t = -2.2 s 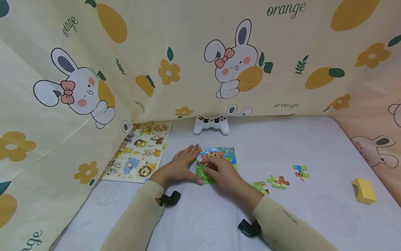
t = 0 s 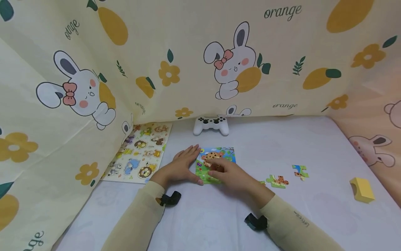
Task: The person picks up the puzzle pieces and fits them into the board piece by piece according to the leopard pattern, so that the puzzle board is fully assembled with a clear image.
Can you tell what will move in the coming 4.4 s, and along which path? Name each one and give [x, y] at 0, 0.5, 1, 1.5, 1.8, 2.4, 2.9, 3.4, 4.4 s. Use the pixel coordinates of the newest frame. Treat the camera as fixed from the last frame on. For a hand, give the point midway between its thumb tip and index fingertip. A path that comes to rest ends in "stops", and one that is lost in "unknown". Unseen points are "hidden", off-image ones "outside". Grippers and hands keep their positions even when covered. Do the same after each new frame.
blue and green puzzle piece: [301, 172] [301, 172] [301, 172] [301, 172] [301, 172] [301, 166] [290, 151] [271, 156] [228, 159]
right hand: [211, 166] [240, 148] [287, 136] [305, 144] [300, 165] [301, 169] [290, 151] [274, 152] [232, 155]

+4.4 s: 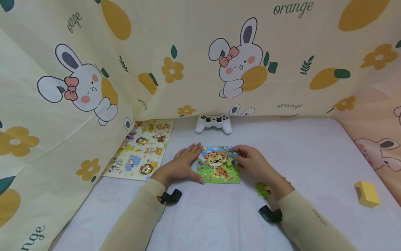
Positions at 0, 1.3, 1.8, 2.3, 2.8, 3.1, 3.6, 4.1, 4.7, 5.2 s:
green corner puzzle piece: [263, 189] [263, 189] [263, 189] [263, 189] [263, 189] [263, 189] [263, 189] [264, 189] [253, 171] [235, 169]
right hand: [235, 155] [233, 158] [229, 171] [226, 170] [256, 159] [274, 160] [270, 182] [266, 188] [256, 169] [240, 167]

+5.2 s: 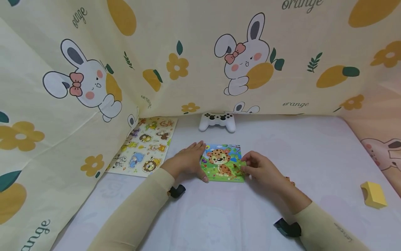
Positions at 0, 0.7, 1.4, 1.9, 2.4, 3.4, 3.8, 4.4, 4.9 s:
leopard body puzzle piece: [289, 181] [289, 181] [289, 181] [289, 181] [289, 181] [287, 183] [286, 183] [278, 177] [277, 176]
right hand: [244, 165] [239, 171] [235, 175] [241, 178] [278, 165] [288, 181] [290, 186] [282, 175] [282, 173]

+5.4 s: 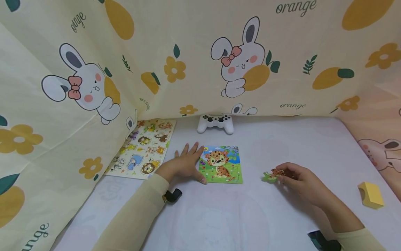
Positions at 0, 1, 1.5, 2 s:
leopard body puzzle piece: [273, 176] [253, 179] [227, 172] [222, 172]
right hand: [280, 175] [260, 176] [236, 168] [228, 171]

